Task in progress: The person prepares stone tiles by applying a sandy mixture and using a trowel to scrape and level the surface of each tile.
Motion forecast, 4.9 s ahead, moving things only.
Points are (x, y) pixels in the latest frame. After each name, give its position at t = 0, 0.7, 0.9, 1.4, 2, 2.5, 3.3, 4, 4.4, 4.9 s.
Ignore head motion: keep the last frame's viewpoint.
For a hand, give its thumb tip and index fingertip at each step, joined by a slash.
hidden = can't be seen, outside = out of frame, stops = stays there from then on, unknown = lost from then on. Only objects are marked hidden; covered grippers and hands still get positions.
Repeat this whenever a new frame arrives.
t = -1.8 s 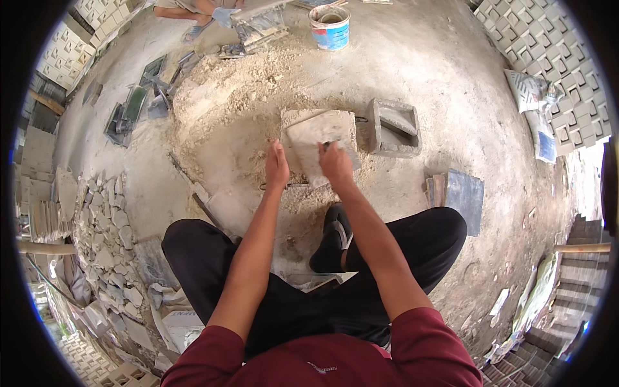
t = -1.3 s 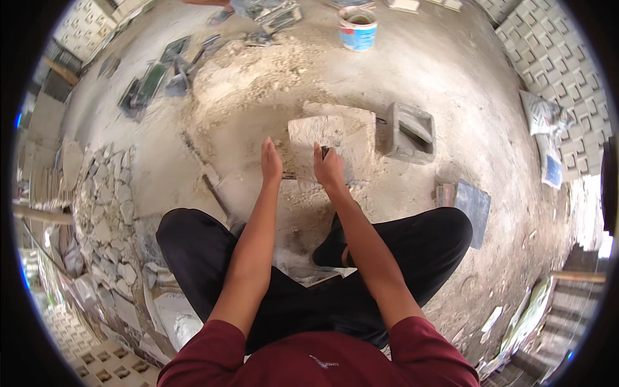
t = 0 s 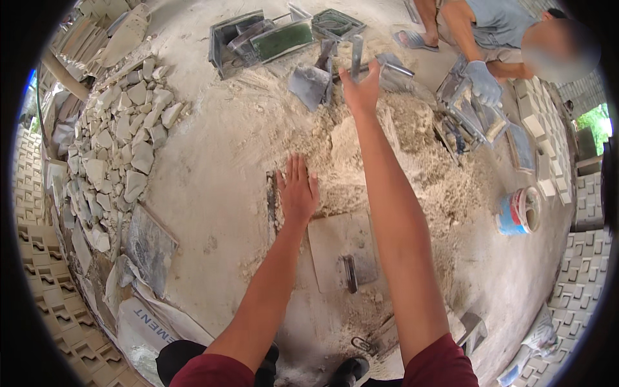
metal tamper with pipe handle: (356, 61) (448, 232) (477, 349) outside outside outside outside (476, 385) (483, 376) (492, 364)
left hand: (313, 174)/(300, 155) (309, 183)/(301, 168) (367, 227)/(368, 218) (364, 287)/(366, 278) (373, 290)/(390, 294) (368, 292)/(383, 292) (378, 308)/(377, 310) (381, 306)/(374, 311) (383, 308)/(375, 314) (378, 307)/(371, 311)
right hand: (346, 65)/(373, 60) (433, 121)/(426, 149) (475, 232)/(453, 259) (498, 367)/(477, 380) (442, 364)/(429, 377) (429, 364)/(417, 374) (454, 348)/(441, 361) (471, 337)/(460, 348) (481, 324)/(468, 333) (489, 312)/(477, 325)

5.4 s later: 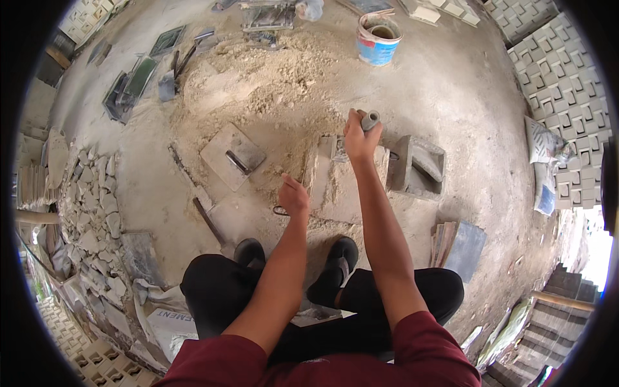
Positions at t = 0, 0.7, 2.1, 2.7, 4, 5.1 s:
metal tamper with pipe handle: (356, 134) (360, 155) (346, 196) (364, 219) (382, 198) (379, 149)
right hand: (355, 114)/(357, 130) (357, 135)/(359, 152) (336, 182)/(337, 195) (362, 200)/(356, 216) (376, 179)/(374, 198) (377, 129)/(378, 145)

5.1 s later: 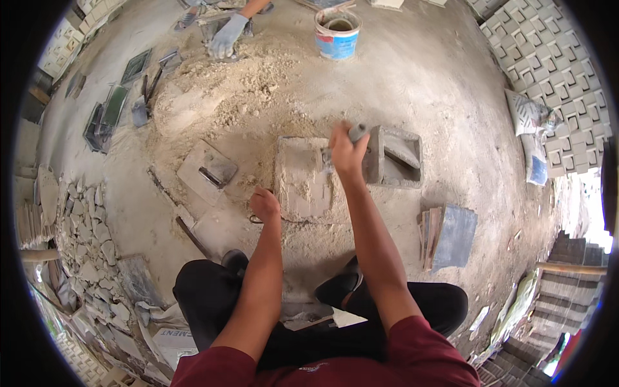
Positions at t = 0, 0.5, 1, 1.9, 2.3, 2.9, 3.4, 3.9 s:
metal tamper with pipe handle: (344, 145) (344, 132) (365, 137) (386, 182) (385, 213) (383, 211) (368, 176) (378, 163)
right hand: (340, 125)/(342, 142) (340, 111)/(343, 129) (361, 114)/(361, 132) (387, 162)/(384, 183) (391, 196)/(386, 216) (388, 190)/(378, 209) (368, 158)/(368, 174) (368, 141)/(369, 163)

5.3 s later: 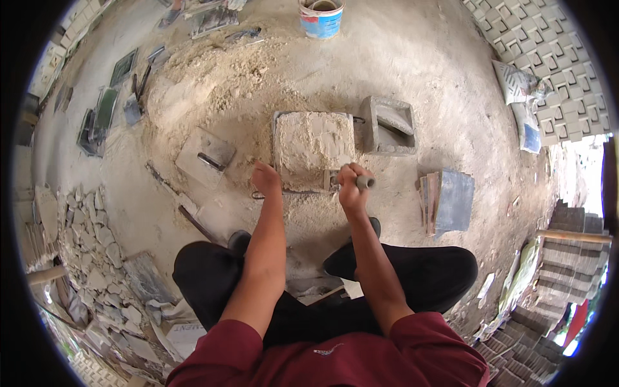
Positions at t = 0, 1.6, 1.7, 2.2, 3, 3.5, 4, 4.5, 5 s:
metal tamper with pipe handle: (348, 180) (309, 166) (309, 164) (292, 147) (303, 120) (298, 85) (321, 93) (355, 109) (376, 116)
left hand: (258, 156)/(268, 165) (252, 160)/(276, 158) (245, 162)/(272, 159) (244, 165)/(274, 161) (263, 155)/(280, 167) (260, 160)/(272, 169) (261, 156)/(274, 170) (258, 157)/(271, 173) (253, 157)/(267, 171)
right hand: (351, 162)/(350, 180) (304, 147)/(308, 163) (300, 145)/(304, 163) (280, 134)/(286, 151) (290, 105)/(295, 117) (289, 68)/(293, 82) (312, 78)/(315, 92) (348, 86)/(348, 103) (372, 94)/(370, 108)

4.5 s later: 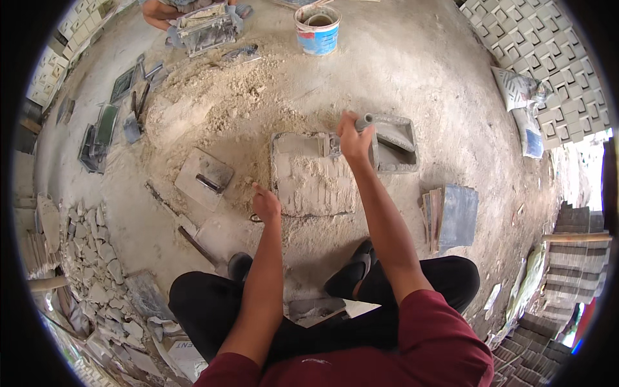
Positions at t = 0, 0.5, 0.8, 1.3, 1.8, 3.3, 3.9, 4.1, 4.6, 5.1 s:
metal tamper with pipe handle: (350, 133) (373, 139) (381, 158) (366, 191) (347, 208) (278, 185) (273, 190) (278, 174) (281, 159) (287, 156)
left hand: (256, 182)/(270, 198) (251, 183)/(266, 196) (254, 180)/(266, 195) (255, 181)/(264, 194) (263, 177)/(276, 194) (298, 182)/(289, 197) (285, 174)/(281, 190) (290, 164)/(286, 180) (288, 151)/(287, 167) (299, 144)/(299, 161)
right hand: (342, 109)/(343, 127) (367, 116)/(366, 131) (376, 142)/(376, 158) (367, 172)/(364, 191) (350, 192)/(348, 211) (351, 221)/(363, 190) (444, 214)/(448, 205) (439, 206)/(444, 197) (438, 214)/(446, 197) (417, 231)/(430, 202)

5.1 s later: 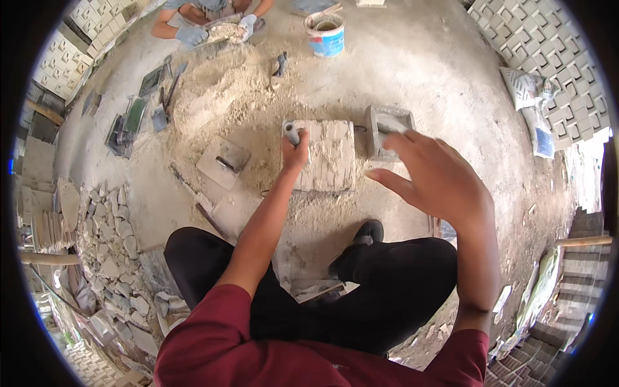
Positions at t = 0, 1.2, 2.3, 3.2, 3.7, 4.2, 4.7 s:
metal tamper with pipe handle: (293, 136) (294, 140) (325, 144) (348, 162) (362, 163) (358, 142) (345, 139)
left hand: (303, 126)/(303, 141) (304, 129)/(305, 143) (257, 154)/(260, 157) (281, 163)/(285, 170) (279, 163)/(283, 170) (274, 163)/(277, 172) (284, 162)/(286, 171)
right hand: (384, 170)/(397, 149) (370, 168)/(384, 162) (315, 121)/(320, 146) (343, 150)/(352, 167) (367, 148)/(368, 168) (373, 118)/(365, 142) (346, 120)/(345, 137)

